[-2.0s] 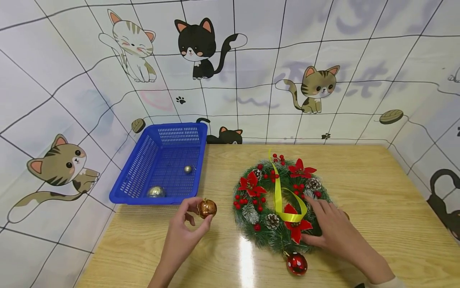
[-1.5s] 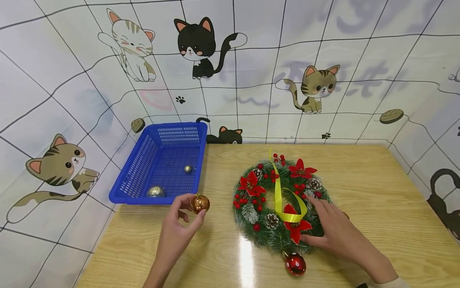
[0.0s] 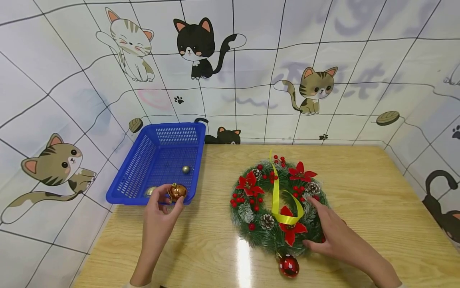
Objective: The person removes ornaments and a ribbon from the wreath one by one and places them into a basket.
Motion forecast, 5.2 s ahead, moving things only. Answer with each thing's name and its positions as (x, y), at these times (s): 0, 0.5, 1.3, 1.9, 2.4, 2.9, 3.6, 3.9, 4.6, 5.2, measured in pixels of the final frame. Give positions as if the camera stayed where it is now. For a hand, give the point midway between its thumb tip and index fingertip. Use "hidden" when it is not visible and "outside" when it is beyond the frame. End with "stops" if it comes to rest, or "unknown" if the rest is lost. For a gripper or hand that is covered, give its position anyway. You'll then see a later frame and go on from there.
shiny bronze ball ornament: (178, 192) (176, 190) (178, 188) (176, 187) (176, 187) (186, 176) stops
red polka-dot ball ornament: (288, 266) (286, 267) (281, 268) (280, 267) (276, 270) (270, 270) (265, 266) (262, 266) (257, 262) (251, 256)
left hand: (181, 193) (179, 191) (179, 190) (178, 190) (178, 190) (176, 192) (184, 196) (187, 197) (195, 201) (199, 204)

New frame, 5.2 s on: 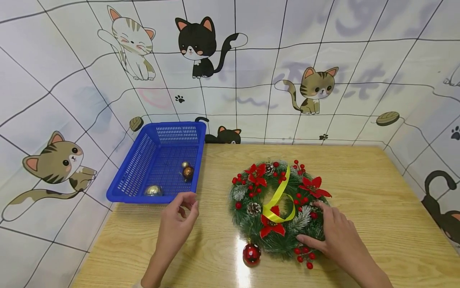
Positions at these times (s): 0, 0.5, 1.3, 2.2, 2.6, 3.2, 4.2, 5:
red polka-dot ball ornament: (252, 255) (249, 251) (245, 248) (241, 241) (239, 236) (237, 233) (235, 227) (231, 224)
matte orange-gold ball ornament: hidden hidden (322, 258) (318, 260) (315, 260) (312, 261) (306, 262) (301, 264)
left hand: (200, 203) (204, 205) (214, 210) (225, 220) (228, 226) (237, 229) (242, 230) (235, 227)
right hand: (309, 220) (309, 220) (309, 222) (309, 222) (308, 223) (307, 225) (307, 232) (308, 230)

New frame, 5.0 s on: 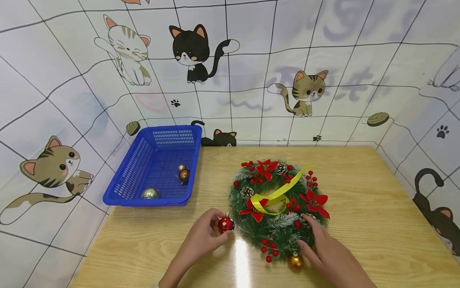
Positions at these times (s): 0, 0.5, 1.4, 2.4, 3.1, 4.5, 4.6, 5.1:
red polka-dot ball ornament: (226, 225) (225, 221) (225, 213) (215, 209) (208, 207) (188, 197) (185, 197) (177, 194)
matte orange-gold ball ornament: (295, 262) (296, 263) (296, 263) (286, 265) (283, 266) stops
left hand: (230, 227) (229, 224) (231, 216) (220, 210) (213, 208) (192, 198) (189, 197) (182, 194)
right hand: (301, 229) (307, 225) (303, 220) (303, 224) (303, 222) (301, 223) stops

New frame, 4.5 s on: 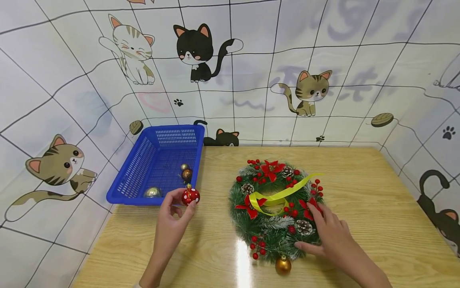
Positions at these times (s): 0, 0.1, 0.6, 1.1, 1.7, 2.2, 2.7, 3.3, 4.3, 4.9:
red polka-dot ball ornament: (190, 197) (188, 196) (179, 193) (174, 192) (173, 190) (171, 189) (171, 187) (170, 187) (143, 174) (143, 174)
matte orange-gold ball ornament: (283, 266) (283, 266) (283, 266) (279, 268) (276, 268) (275, 268) (273, 267) (270, 267) (266, 265) (264, 266)
left hand: (194, 197) (192, 196) (185, 194) (179, 192) (177, 190) (176, 190) (175, 189) (175, 190) (174, 193) (182, 199)

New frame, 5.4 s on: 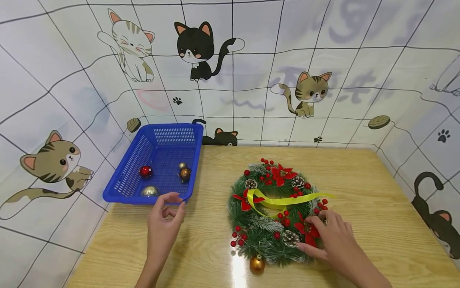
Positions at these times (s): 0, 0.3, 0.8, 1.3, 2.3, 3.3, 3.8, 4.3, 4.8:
matte orange-gold ball ornament: (257, 265) (253, 262) (249, 259) (249, 258) (238, 252) (238, 252) (236, 250) (235, 248) (234, 247)
left hand: (186, 201) (189, 204) (192, 206) (192, 208) (200, 213) (208, 220) (217, 227) (221, 234) (227, 239)

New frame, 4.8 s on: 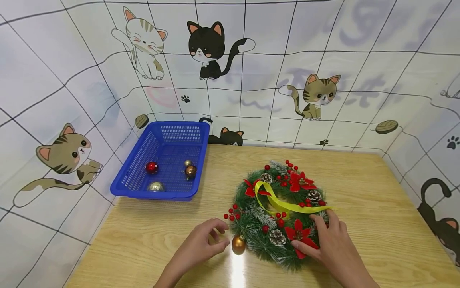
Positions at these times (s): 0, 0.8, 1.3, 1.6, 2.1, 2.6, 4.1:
matte orange-gold ball ornament: (239, 245) (237, 242) (237, 239) (235, 238) (232, 232) (226, 222) (206, 198)
left hand: (232, 237) (241, 242) (245, 242) (243, 242) (238, 235) (232, 224) (212, 200)

